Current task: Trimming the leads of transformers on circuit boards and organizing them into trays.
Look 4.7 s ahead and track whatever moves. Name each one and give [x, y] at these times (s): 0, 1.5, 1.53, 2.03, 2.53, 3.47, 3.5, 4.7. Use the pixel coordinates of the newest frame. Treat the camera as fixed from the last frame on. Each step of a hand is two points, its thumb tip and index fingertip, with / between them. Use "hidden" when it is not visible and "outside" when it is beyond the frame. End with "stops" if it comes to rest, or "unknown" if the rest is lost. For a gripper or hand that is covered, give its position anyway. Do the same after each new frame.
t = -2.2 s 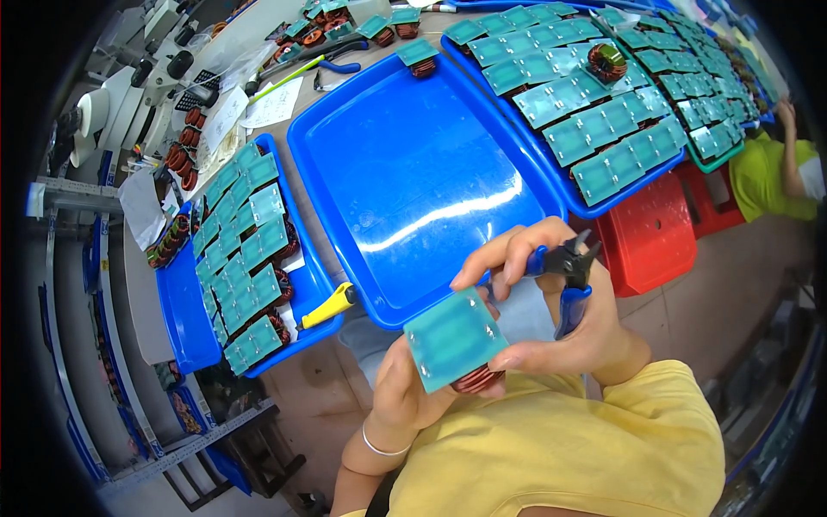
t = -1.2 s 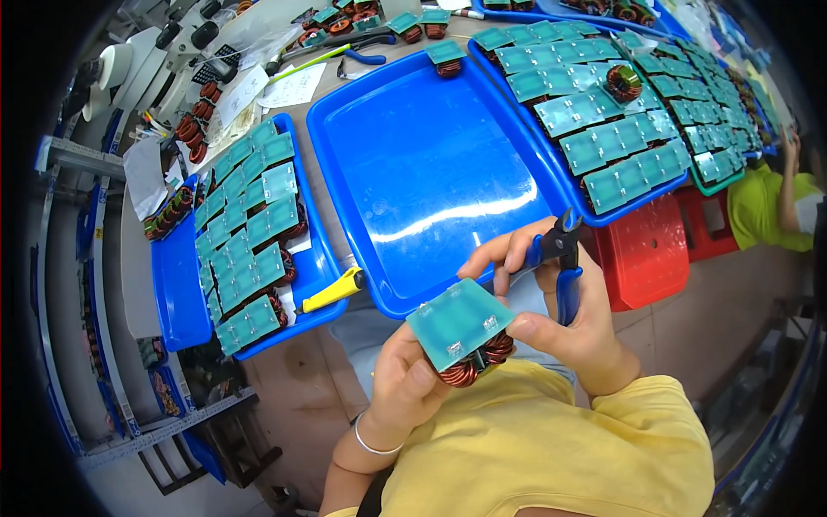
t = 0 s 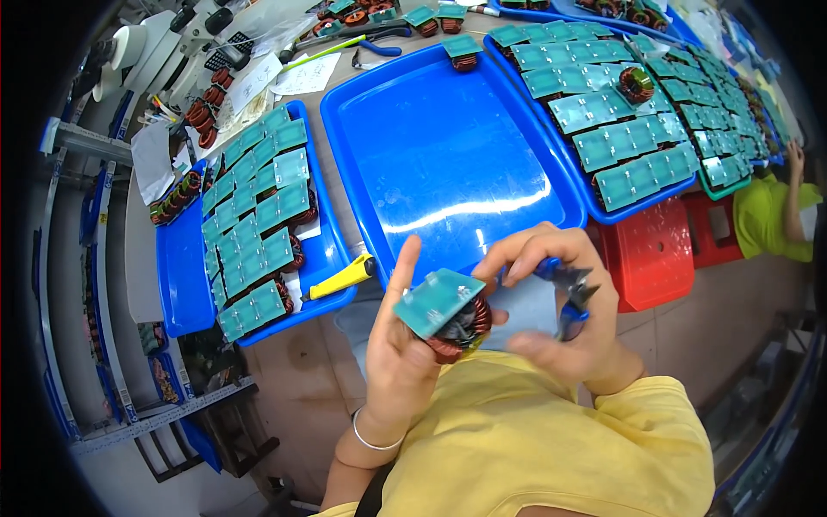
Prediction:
blue-handled flush cutters: [572, 290] [615, 322] [616, 321] [554, 362] [549, 375] [596, 365] [605, 362] [580, 338]
green circuit board with copper coil: [443, 310] [528, 344] [528, 344] [477, 350] [469, 371] [503, 357] [503, 359] [511, 367]
left hand: [424, 342]/[420, 248] [539, 368]/[549, 314] [541, 370]/[548, 313] [528, 391]/[479, 294] [526, 402]/[475, 319] [533, 397]/[512, 312] [532, 398]/[517, 317] [501, 387]/[541, 337]
right hand: [492, 350]/[518, 267] [554, 353]/[577, 312] [554, 353]/[577, 312] [549, 391]/[568, 330] [551, 395]/[574, 346] [560, 396]/[581, 341] [559, 395]/[581, 338] [528, 376]/[549, 327]

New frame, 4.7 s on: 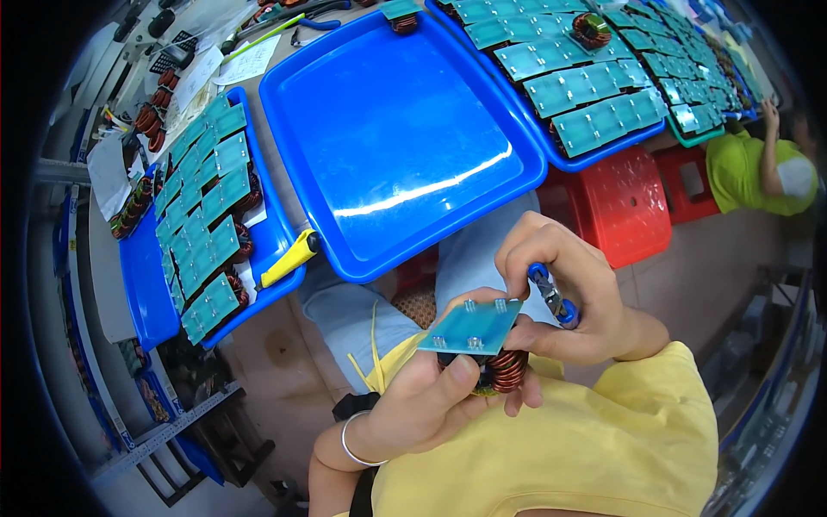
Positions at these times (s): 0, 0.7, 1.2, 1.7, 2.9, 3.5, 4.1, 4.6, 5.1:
blue-handled flush cutters: [552, 295] [541, 281] [472, 276] [510, 273] [525, 332] [475, 353] [479, 311] [480, 326] [485, 320]
green circuit board with copper coil: [473, 336] [450, 303] [403, 313] [437, 289] [474, 248] [417, 349] [414, 385] [440, 373] [440, 379]
left hand: [460, 362]/[506, 299] [453, 331]/[448, 258] [392, 322]/[384, 278] [435, 332]/[427, 275] [440, 341]/[416, 276] [464, 396]/[403, 303] [449, 451]/[397, 311] [471, 431]/[409, 309] [477, 425]/[418, 314]
right hand: [495, 345]/[512, 285] [488, 331]/[502, 277] [429, 319]/[438, 264] [452, 305]/[477, 268] [477, 327]/[500, 292] [482, 392]/[509, 318] [485, 349]/[517, 282] [482, 362]/[517, 291] unknown

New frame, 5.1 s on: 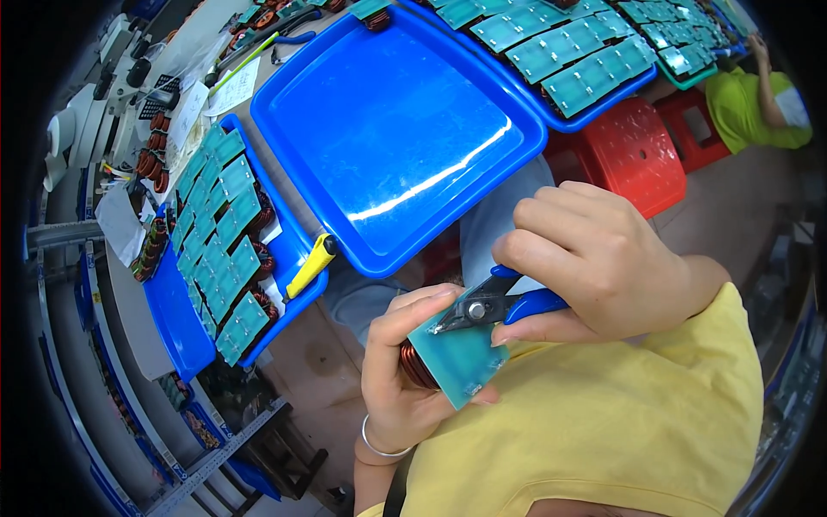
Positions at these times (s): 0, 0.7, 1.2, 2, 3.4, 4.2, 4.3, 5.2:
blue-handled flush cutters: [506, 292] [512, 285] [539, 265] [340, 8] [406, 229] [438, 210] [439, 220] [379, 292]
green circuit board with copper coil: [455, 349] [477, 339] [469, 302] [346, 26] [323, 26] stops
green circuit board with copper coil: [248, 261] [248, 261] [248, 261] [248, 261] [395, 290] [398, 300] [396, 297] [436, 328]
left hand: [512, 399]/[437, 294] [530, 386]/[459, 283] [510, 341]/[452, 251] [274, 336]/[236, 316] [346, 360]/[343, 265] [410, 382]/[367, 261] [422, 364]/[351, 260] [451, 385]/[357, 311]

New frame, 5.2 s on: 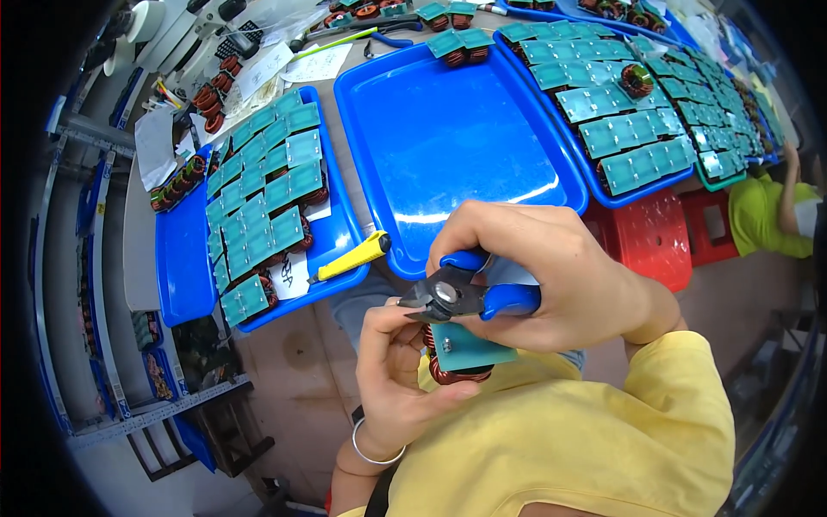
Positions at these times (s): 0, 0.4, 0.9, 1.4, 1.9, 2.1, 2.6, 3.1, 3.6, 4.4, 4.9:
blue-handled flush cutters: [463, 293] [457, 295] [484, 234] [502, 232] [511, 266] [545, 245] [589, 276] [584, 247] [498, 341] [519, 347] [529, 342]
green circuit board with copper coil: [465, 344] [462, 341] [457, 327] [436, 319] [428, 310] [426, 321] [429, 333] [399, 334] [410, 326] [430, 342] [456, 330]
left hand: [486, 391]/[416, 308] [490, 387]/[423, 304] [463, 379]/[432, 299] [392, 353]/[445, 297] [417, 348]/[415, 261] [384, 357]/[445, 267] [386, 372]/[453, 280] [316, 383]/[427, 294] [466, 381]/[379, 268] [491, 370]/[408, 284] [506, 370]/[443, 280]
right hand: [465, 311]/[443, 272] [472, 311]/[440, 270] [486, 250]/[461, 228] [484, 332]/[479, 253] [464, 344]/[481, 239] [504, 300]/[508, 237] [539, 323]/[527, 278] [548, 293]/[540, 260] [498, 369]/[514, 309] [514, 371]/[536, 318] [513, 379]/[534, 315]

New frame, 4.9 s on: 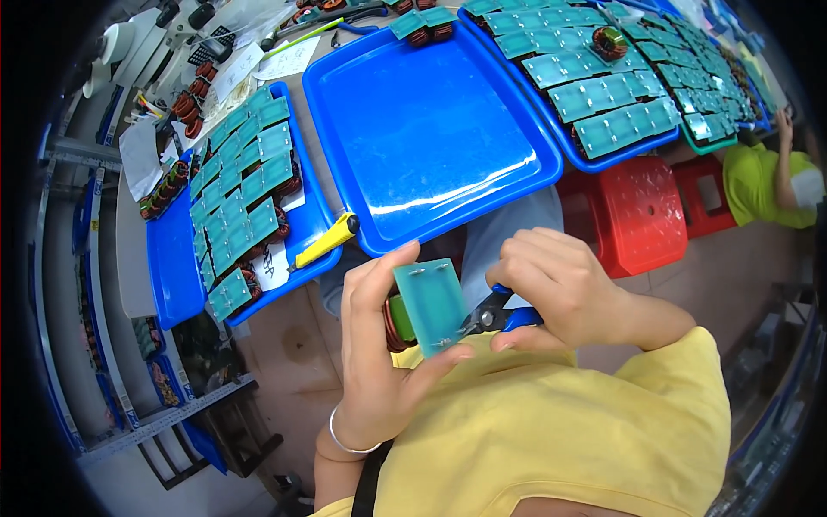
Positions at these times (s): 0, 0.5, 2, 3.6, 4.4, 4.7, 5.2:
blue-handled flush cutters: [499, 314] [492, 283] [478, 287] [519, 283] [391, 247] [345, 122] [372, 29]
green circuit board with copper coil: [430, 308] [420, 320] [436, 330] [369, 301] [369, 292] [349, 138] [379, 41]
left hand: [476, 345]/[399, 252] [471, 365]/[388, 260] [462, 363]/[414, 275] [357, 329]/[372, 237] [307, 282]/[403, 256] [305, 269]/[298, 226] [277, 256]/[245, 224]
right hand: [485, 355]/[503, 285] [482, 326]/[503, 257] [469, 317]/[494, 256] [501, 332]/[517, 261] [415, 320]/[390, 239] [368, 164]/[350, 113] [392, 47]/[379, 23]

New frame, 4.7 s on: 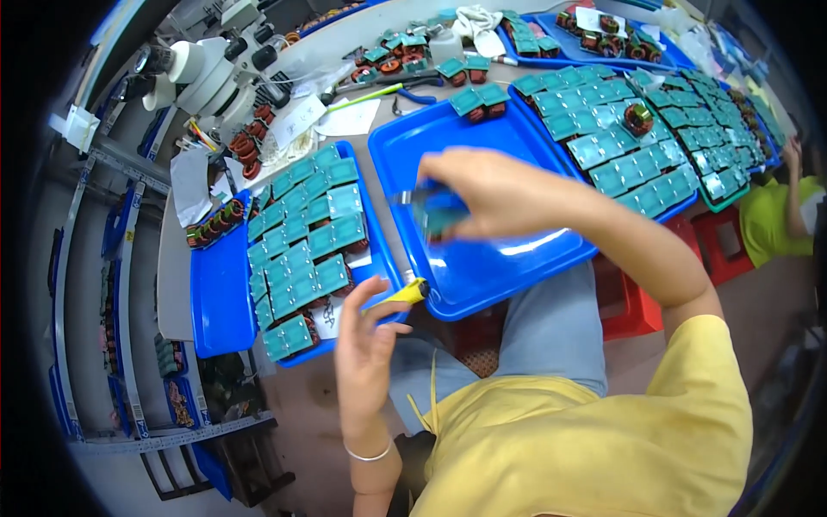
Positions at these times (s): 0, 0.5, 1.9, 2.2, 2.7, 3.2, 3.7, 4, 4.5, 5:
blue-handled flush cutters: [426, 196] [432, 98] [536, 289] [532, 279] [555, 298] [516, 334] [506, 366] [511, 370] [525, 366] [548, 376]
green circuit board with copper coil: [443, 217] [449, 112] stops
green circuit board with copper coil: [332, 274] [332, 274] [451, 346] [457, 365] [458, 330] [436, 330] [449, 357] [454, 358] [466, 355] [481, 359]
left hand: [388, 324]/[376, 284] [340, 307]/[312, 273] [428, 389]/[445, 321] [413, 385]/[469, 323] [476, 360]/[420, 289] [440, 363]/[421, 293] [499, 399]/[428, 317] [505, 399]/[436, 318] [518, 388]/[458, 314] [538, 392]/[499, 323]
right hand: [446, 237]/[431, 188] [450, 118]/[438, 93] [489, 383]/[509, 304] [503, 374]/[510, 303] [495, 359]/[510, 283] [512, 362]/[507, 298] [514, 387]/[518, 334] [518, 387]/[522, 336] [524, 393]/[540, 334] [544, 399]/[569, 352]

